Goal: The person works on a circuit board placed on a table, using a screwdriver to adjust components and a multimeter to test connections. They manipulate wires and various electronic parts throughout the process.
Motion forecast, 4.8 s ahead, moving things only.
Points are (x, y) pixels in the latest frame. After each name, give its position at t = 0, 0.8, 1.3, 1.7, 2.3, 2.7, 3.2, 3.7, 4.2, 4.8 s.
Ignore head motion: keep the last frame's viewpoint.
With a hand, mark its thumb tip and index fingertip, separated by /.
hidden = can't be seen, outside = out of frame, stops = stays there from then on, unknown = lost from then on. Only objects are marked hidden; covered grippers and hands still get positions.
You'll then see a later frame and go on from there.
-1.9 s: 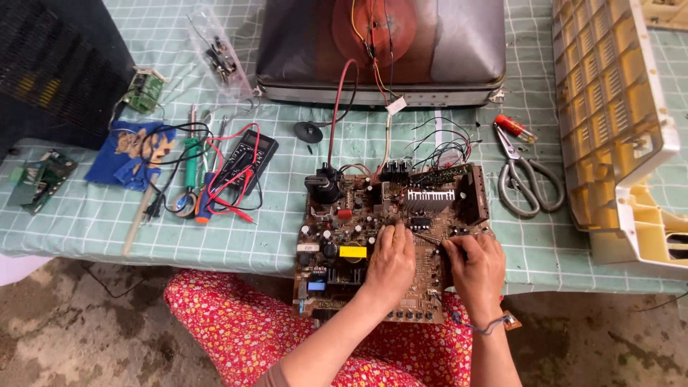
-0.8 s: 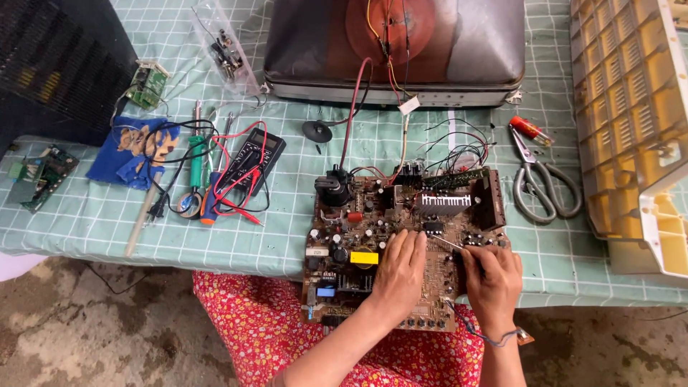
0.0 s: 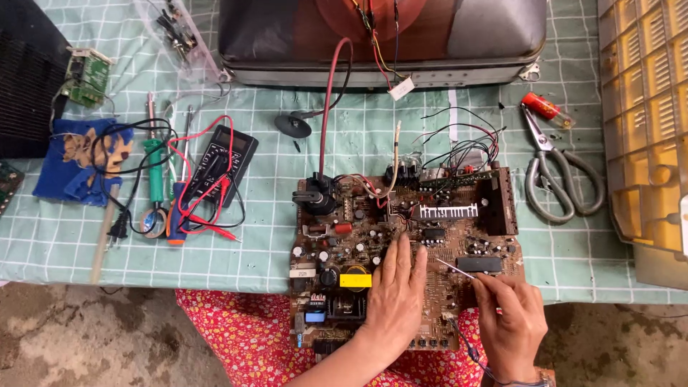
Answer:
screwdriver with translucent purple handle: (474, 279) (468, 274) (468, 277) (459, 278) (431, 266) (426, 268) (418, 265) stops
left hand: (402, 288)/(422, 247) (404, 286)/(417, 251) (409, 285)/(419, 251) (423, 310)/(420, 288) (367, 292)/(353, 259) stops
right hand: (478, 282)/(482, 274) (469, 279)/(473, 272) (473, 282)/(474, 274) (464, 283)/(466, 273) (437, 286)/(434, 260) (429, 287)/(428, 263) (428, 280)/(422, 264) (417, 282)/(416, 259) (422, 285)/(418, 268) (416, 282)/(414, 261)

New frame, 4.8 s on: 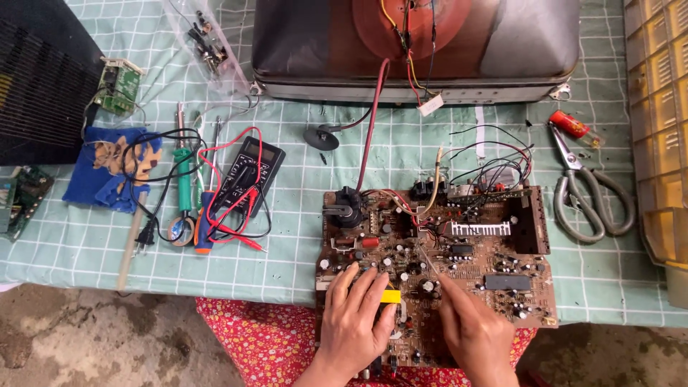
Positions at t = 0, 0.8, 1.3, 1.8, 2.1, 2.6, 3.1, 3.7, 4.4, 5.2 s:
screwdriver with translucent purple handle: (441, 279) (469, 290) (461, 283) (457, 274) (456, 272) (457, 271) (457, 275) (477, 291) (482, 305) (454, 289)
left hand: (394, 305)/(384, 276) (409, 249)/(410, 255) (409, 251)/(414, 250) (415, 253)/(418, 251) (415, 251)/(416, 254) (420, 250)/(419, 250) (416, 248)/(415, 257) (419, 252)/(419, 264) (415, 244)/(418, 251) (404, 292)/(399, 269)
right hand: (442, 298)/(441, 277) (472, 305)/(474, 288) (465, 299)/(467, 281) (455, 291)/(458, 276) (454, 290)/(459, 274) (455, 291)/(460, 272) (460, 293)/(458, 278) (481, 306)/(480, 290) (489, 322)/(489, 305) (456, 307)/(456, 289)

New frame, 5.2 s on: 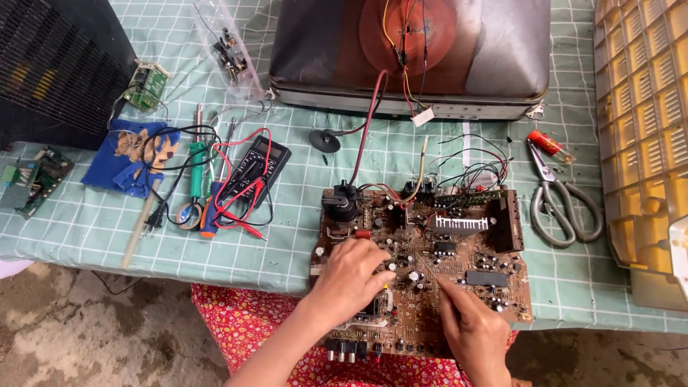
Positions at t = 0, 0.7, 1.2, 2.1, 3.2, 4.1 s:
screwdriver with translucent purple handle: (437, 278) (436, 275) (438, 275) (534, 239) (536, 289) (561, 280)
left hand: (392, 277)/(388, 257) (396, 267)/(388, 253) (394, 272)/(389, 266) (392, 273)/(389, 267) (388, 276)/(386, 268) (325, 225)/(306, 200)
right hand: (439, 295)/(439, 278) (441, 289)/(437, 275) (443, 291)/(441, 275) (544, 243)/(548, 233) (532, 282)/(535, 271) (548, 272)/(548, 262)

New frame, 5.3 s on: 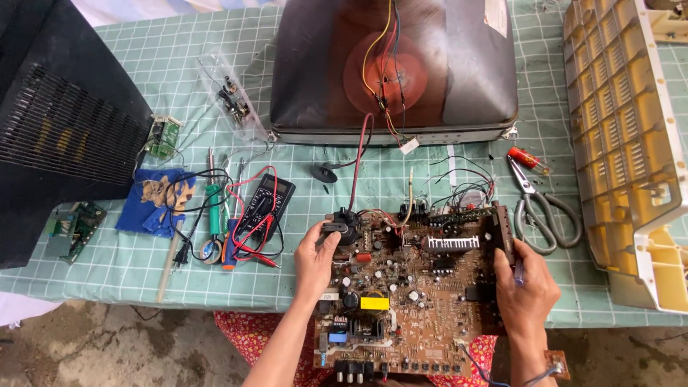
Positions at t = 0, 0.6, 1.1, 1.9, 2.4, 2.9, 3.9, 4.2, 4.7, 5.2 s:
large brown circuit board: (413, 292) (412, 312) (413, 311) (409, 307) stops
screwdriver with translucent purple handle: (519, 264) (514, 285) (532, 287) (500, 277) (511, 281) (512, 281) (466, 257) (462, 255) stops
small socket circuit board with wires: (459, 213) (459, 213) (459, 213) (463, 229) (459, 228) (441, 216) (410, 203) stops
left hand: (338, 234)/(336, 222) (338, 255)/(335, 241) (342, 262)/(322, 241) (453, 256)/(458, 221) (451, 250)/(459, 216) (426, 239)/(413, 234) (410, 242)/(387, 213) (409, 240)/(388, 211) (409, 241)/(387, 210) (397, 234)/(388, 210)
right hand: (501, 252)/(517, 241) (497, 278)/(510, 271) (532, 294)/(521, 280) (520, 291)/(490, 273) (537, 299)/(515, 281) (534, 294)/(512, 286) (468, 254)/(460, 256) (466, 254)/(459, 254) (465, 255)/(459, 258) (457, 253)/(456, 258)

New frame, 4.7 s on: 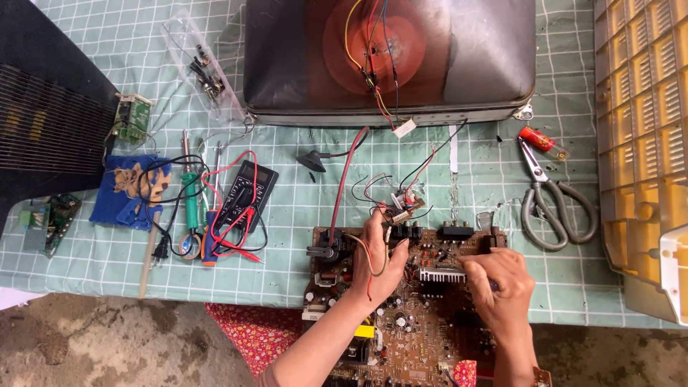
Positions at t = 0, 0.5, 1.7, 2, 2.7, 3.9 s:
screwdriver with translucent purple handle: (467, 266) (461, 262) (474, 262) (489, 268) (492, 271) (498, 267)
left hand: (405, 241)/(381, 207) (391, 235)/(381, 207) (394, 236)/(381, 208) stops
right hand: (467, 263)/(460, 264) (458, 260)/(457, 263) (482, 263)/(472, 260) (500, 265)/(488, 271) (503, 267)/(492, 275) (508, 264)/(496, 275)

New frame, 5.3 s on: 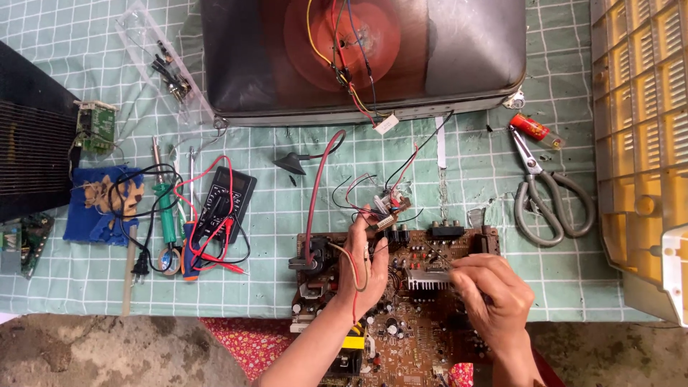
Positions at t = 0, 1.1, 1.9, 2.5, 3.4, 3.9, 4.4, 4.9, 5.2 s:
screwdriver with translucent purple handle: (457, 269) (454, 271) (446, 258) (450, 271) (451, 289) (436, 279) (432, 266) stops
small socket circuit board with wires: (390, 206) (392, 205) (394, 205) (382, 202) (394, 188) (387, 186) stops
left hand: (383, 242)/(367, 212) (379, 240)/(365, 205) (379, 239)/(366, 207) (385, 239)/(368, 206) (372, 242)/(388, 206) (401, 303)/(401, 292) (396, 307)/(393, 304) stops
right hand: (458, 272)/(456, 277) (462, 261)/(456, 276) (451, 251)/(456, 263) (452, 265)/(456, 281) (455, 288)/(456, 295) (431, 283)/(443, 280) (434, 269)/(437, 263) (435, 260)/(437, 261) (440, 263)/(441, 262)

